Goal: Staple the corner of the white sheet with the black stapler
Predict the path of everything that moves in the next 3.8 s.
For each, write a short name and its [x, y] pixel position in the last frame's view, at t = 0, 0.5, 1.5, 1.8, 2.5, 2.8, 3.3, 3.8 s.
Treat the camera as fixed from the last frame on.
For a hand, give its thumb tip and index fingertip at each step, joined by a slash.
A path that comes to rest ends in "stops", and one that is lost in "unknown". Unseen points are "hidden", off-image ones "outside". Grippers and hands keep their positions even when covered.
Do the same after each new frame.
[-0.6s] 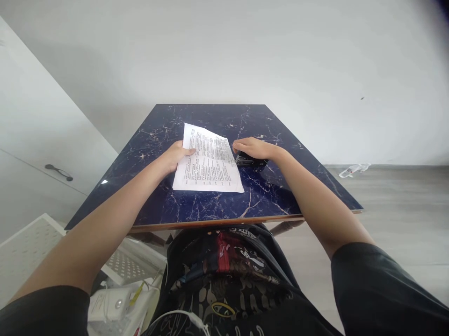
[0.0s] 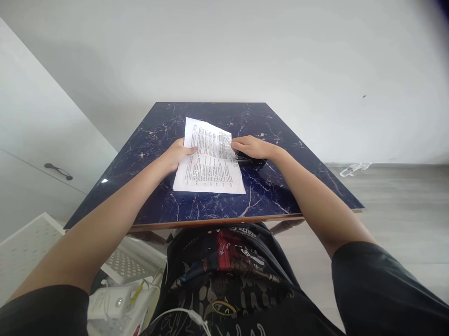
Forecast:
white printed sheet: [208, 159] [209, 158] [209, 160] [210, 160] [208, 165] [210, 166] [209, 167] [259, 170]
black stapler: [248, 158] [245, 157] [238, 156] [232, 158] [251, 143] [228, 150] [210, 166] [260, 170]
left hand: [199, 150]/[200, 143] [199, 150]/[200, 143] [201, 151]/[202, 145] [201, 151]/[202, 144] [198, 158]/[202, 155] [200, 159]/[203, 155] [184, 147]/[192, 147] [184, 151]/[192, 149]
right hand: [229, 144]/[238, 153] [227, 147]/[239, 151] [222, 147]/[231, 155] [217, 154]/[226, 159] [247, 146]/[253, 144] [224, 150]/[229, 150] [207, 150]/[200, 154] [263, 157]/[249, 155]

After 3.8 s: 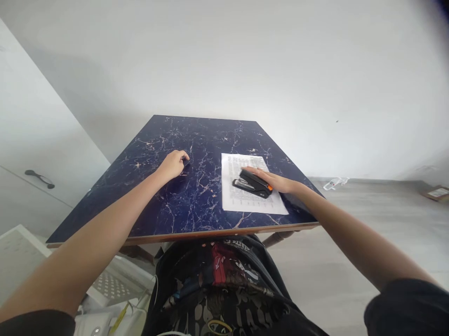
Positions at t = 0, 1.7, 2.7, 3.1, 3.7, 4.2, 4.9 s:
white printed sheet: [251, 183] [169, 188] [221, 179] stops
black stapler: [253, 183] [168, 187] [219, 181] [220, 162] [221, 165] [218, 164] [215, 161]
left hand: [181, 163]/[189, 162] [122, 145]/[121, 143] [200, 171]/[204, 165] [198, 171]/[202, 165] [198, 172]/[202, 163] [200, 169]/[202, 164] [198, 156]/[193, 153]
right hand: [255, 172]/[243, 169] [163, 168]/[153, 164] [218, 180]/[213, 175] [223, 165]/[216, 159] [230, 163]/[220, 160] [220, 171]/[217, 166] [216, 160]/[204, 159]

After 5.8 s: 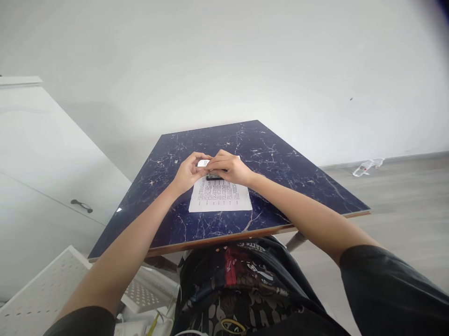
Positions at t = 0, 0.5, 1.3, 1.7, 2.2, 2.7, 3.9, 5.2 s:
small strip of staples: [208, 165] [174, 162] [176, 167] [195, 162] [200, 163] [201, 165] hidden hidden
left hand: [211, 171]/[209, 161] [174, 167]/[176, 162] [179, 168]/[179, 169] [191, 160]/[193, 165] [198, 166]/[203, 163] [197, 166]/[203, 164] [204, 177]/[205, 172] [201, 169]/[193, 167]
right hand: [210, 172]/[203, 174] [256, 152]/[258, 152] [220, 179]/[210, 164] [223, 177]/[211, 164] [223, 178]/[212, 163] [223, 177]/[212, 163] [222, 178]/[212, 163] [220, 175]/[219, 169]

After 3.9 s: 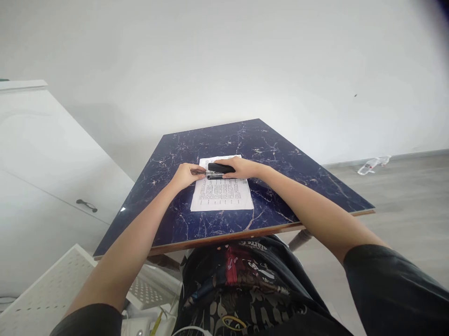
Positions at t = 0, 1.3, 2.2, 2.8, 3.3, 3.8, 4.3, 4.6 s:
white printed sheet: [222, 182] [226, 184] [211, 173] [212, 173] [215, 174] stops
black stapler: [222, 171] [225, 170] [250, 167] [250, 168] [245, 169] [240, 168] stops
left hand: [205, 177]/[207, 172] [202, 168]/[195, 167] [193, 157]/[190, 151] [193, 158]/[192, 152] [196, 159]/[194, 154] stops
right hand: [223, 177]/[213, 163] [221, 174]/[220, 168] [246, 174]/[247, 171] [244, 177]/[243, 173] [225, 159]/[234, 167] [226, 160]/[236, 169] stops

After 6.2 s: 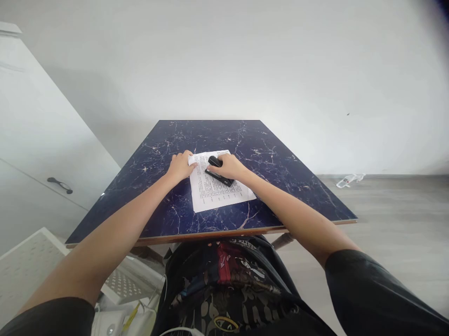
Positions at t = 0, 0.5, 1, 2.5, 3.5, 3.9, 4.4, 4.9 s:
white printed sheet: [218, 180] [220, 182] [262, 188] [188, 188] [220, 184] stops
black stapler: [220, 172] [223, 174] [268, 182] [192, 181] [220, 170] [218, 166] stops
left hand: [196, 163]/[193, 157] [186, 157]/[188, 155] [187, 159]/[189, 156] unknown
right hand: [209, 167]/[218, 169] [230, 177]/[219, 161] [263, 170]/[256, 163] [185, 172]/[175, 165] [223, 173]/[219, 170] [221, 167]/[215, 162] [229, 161]/[226, 161] [226, 158]/[222, 158]

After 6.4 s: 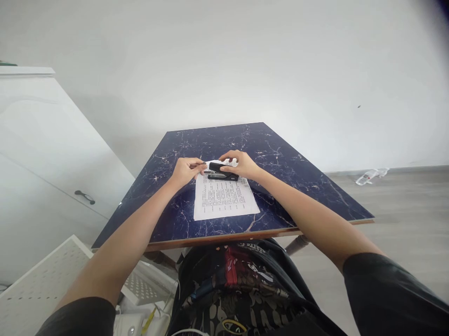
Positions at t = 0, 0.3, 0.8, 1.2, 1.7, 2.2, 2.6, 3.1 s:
left hand: [208, 166]/[206, 168] [218, 175]/[213, 178] [188, 153]/[190, 152] [185, 166]/[190, 160] [188, 163]/[189, 163] [204, 171]/[204, 169] stops
right hand: [221, 172]/[219, 164] [217, 176]/[211, 173] [231, 154]/[229, 152] [260, 154]/[257, 153] [258, 153]/[256, 151] [257, 156]/[253, 154] stops

